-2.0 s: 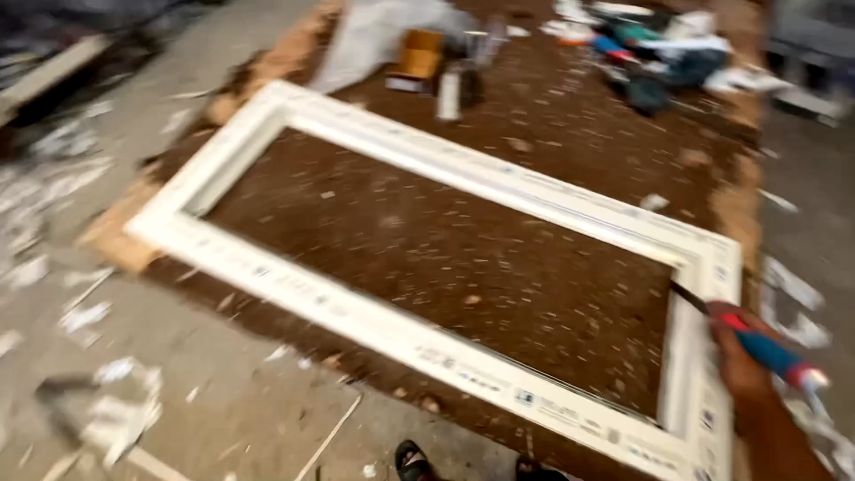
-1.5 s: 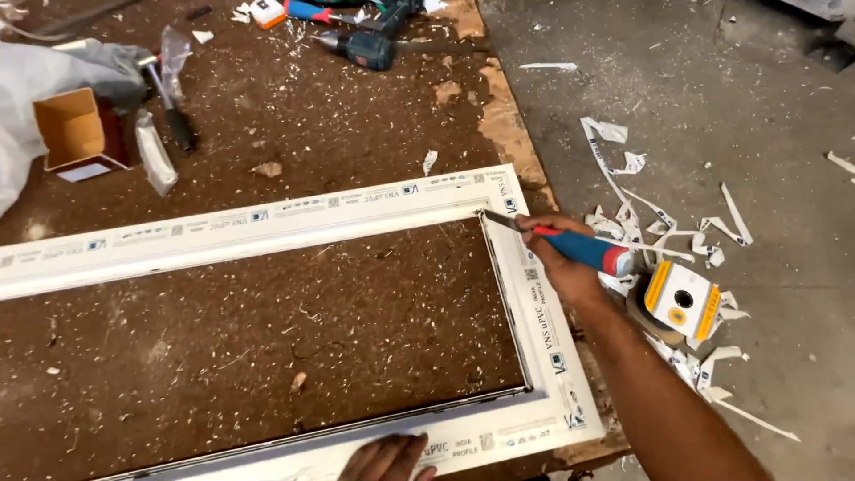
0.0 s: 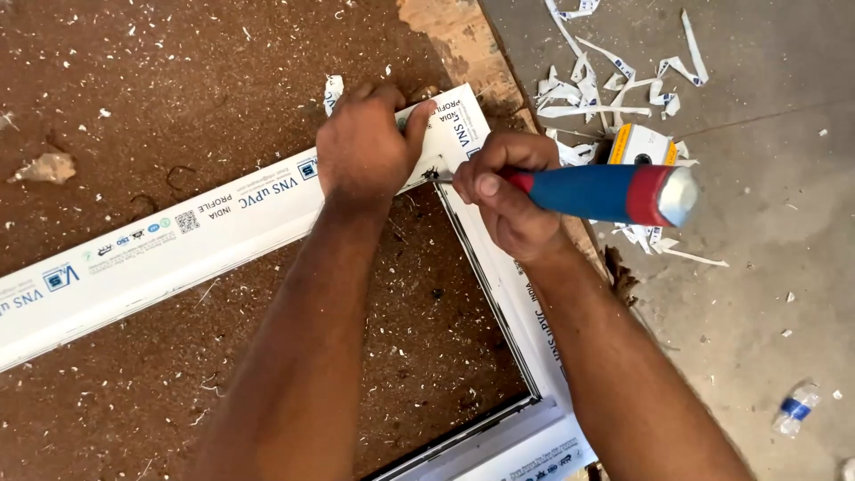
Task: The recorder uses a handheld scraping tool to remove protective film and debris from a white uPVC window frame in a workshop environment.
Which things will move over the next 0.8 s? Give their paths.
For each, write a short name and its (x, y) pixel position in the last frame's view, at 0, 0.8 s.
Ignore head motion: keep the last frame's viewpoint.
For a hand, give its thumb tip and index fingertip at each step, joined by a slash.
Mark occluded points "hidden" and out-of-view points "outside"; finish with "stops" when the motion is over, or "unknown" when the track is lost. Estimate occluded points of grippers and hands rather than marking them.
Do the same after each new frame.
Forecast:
chisel with blue and red handle: (548, 187) (609, 311)
white uPVC window frame: (227, 381) (213, 395)
right hand: (492, 180)/(499, 190) (552, 321)/(559, 316)

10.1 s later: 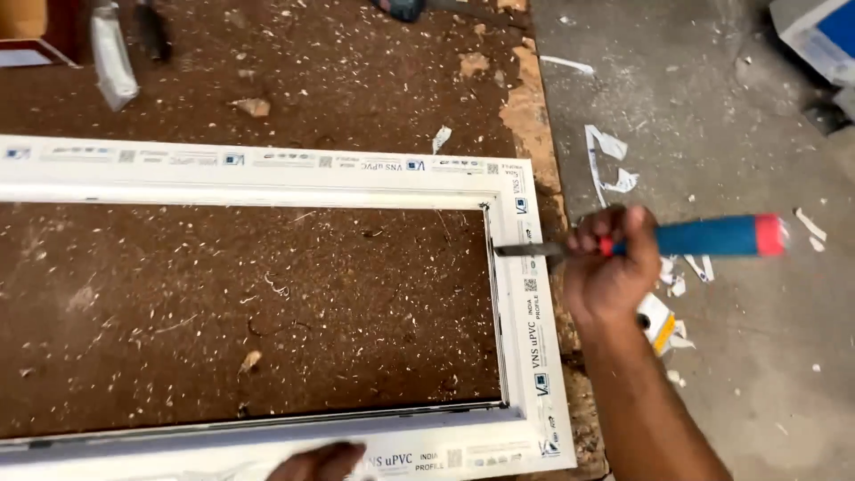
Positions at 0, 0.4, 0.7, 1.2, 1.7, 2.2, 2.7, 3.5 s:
chisel with blue and red handle: (635, 243) (593, 186) (592, 195) (578, 194) (584, 213) (592, 268) (632, 384) (672, 402)
left hand: (360, 480)/(349, 442) (468, 203)/(441, 158) (466, 216)/(442, 160) (458, 213)/(443, 157) (459, 209)/(442, 156) (461, 211)/(444, 156) (464, 215)/(445, 160) (492, 358)/(499, 351)
right hand: (645, 208)/(625, 235) (607, 157)/(585, 177) (586, 170)/(575, 191) (567, 168)/(557, 199) (562, 184)/(560, 208) (570, 242)/(569, 267) (603, 356)/(601, 378) (654, 394)/(633, 394)

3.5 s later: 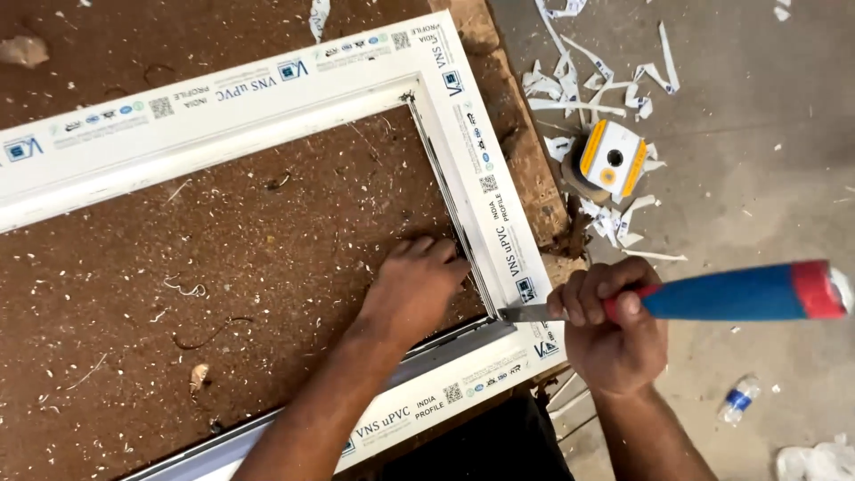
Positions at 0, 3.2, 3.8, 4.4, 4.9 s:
chisel with blue and red handle: (655, 302) (495, 58) outside (523, 1) (474, 58)
white uPVC window frame: (154, 321) (216, 266) (163, 270) (158, 272) (115, 292)
left hand: (451, 278)/(457, 267) (337, 24)/(328, 54) (333, 12)/(311, 17) (342, 18)/(322, 22) (333, 9)/(310, 10)
right hand: (634, 300)/(609, 296) (464, 37)/(485, 72) outside outside/(475, 11) (442, 33)/(440, 51)

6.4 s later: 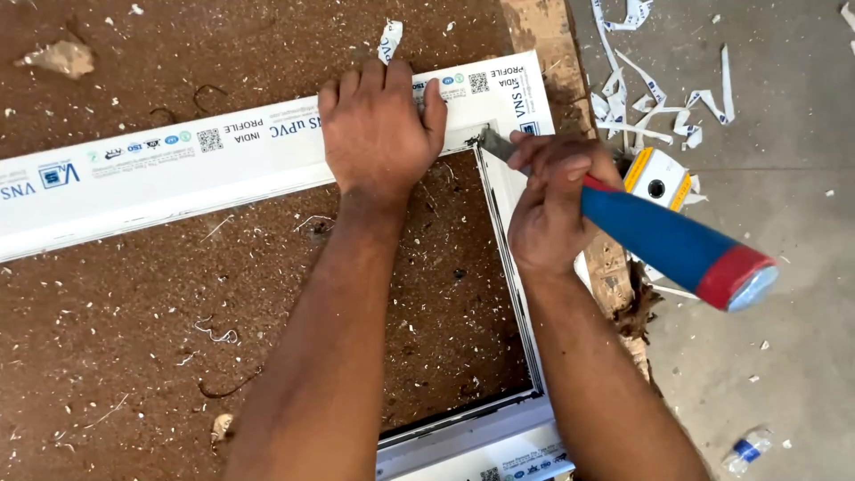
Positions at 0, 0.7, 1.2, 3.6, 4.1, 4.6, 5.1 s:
chisel with blue and red handle: (590, 200) (592, 201) (640, 220) (649, 364) (689, 416) (805, 477) outside
white uPVC window frame: (160, 361) (152, 364) (172, 356) hidden hidden (228, 348) (147, 392)
right hand: (573, 169)/(548, 176) (571, 148)/(553, 183) (571, 178)/(576, 213) (585, 363)/(598, 369) (621, 388)/(639, 401) (740, 452)/(719, 448) outside

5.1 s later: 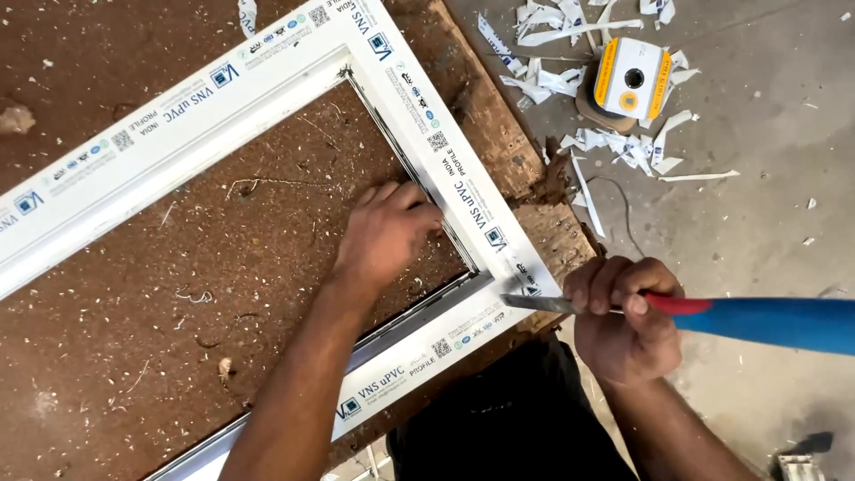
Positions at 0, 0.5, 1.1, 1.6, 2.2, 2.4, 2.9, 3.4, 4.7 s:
chisel with blue and red handle: (681, 310) (678, 318) (662, 296) (635, 281) (445, 144) (440, 140) (436, 131) (433, 135) (410, 75)
thin trimmed plastic strip: (438, 227) (302, 96) (293, 62) (263, 74) (230, 180) (230, 180) (230, 180) (230, 180) hidden
left hand: (426, 225)/(434, 222) (264, 121)/(266, 125) (40, 15)/(37, 17) outside (337, 111)/(311, 85) (339, 80)/(331, 76) (327, 142)/(327, 132) (292, 229)/(271, 196) (293, 97)/(208, 31)
right hand: (637, 309)/(620, 313) (649, 319)/(615, 315) (636, 298)/(598, 303) (615, 285)/(575, 267) (401, 120)/(398, 112) (399, 115)/(398, 106) (396, 111)/(394, 104) (394, 121)/(391, 119) (364, 63)/(382, 92)

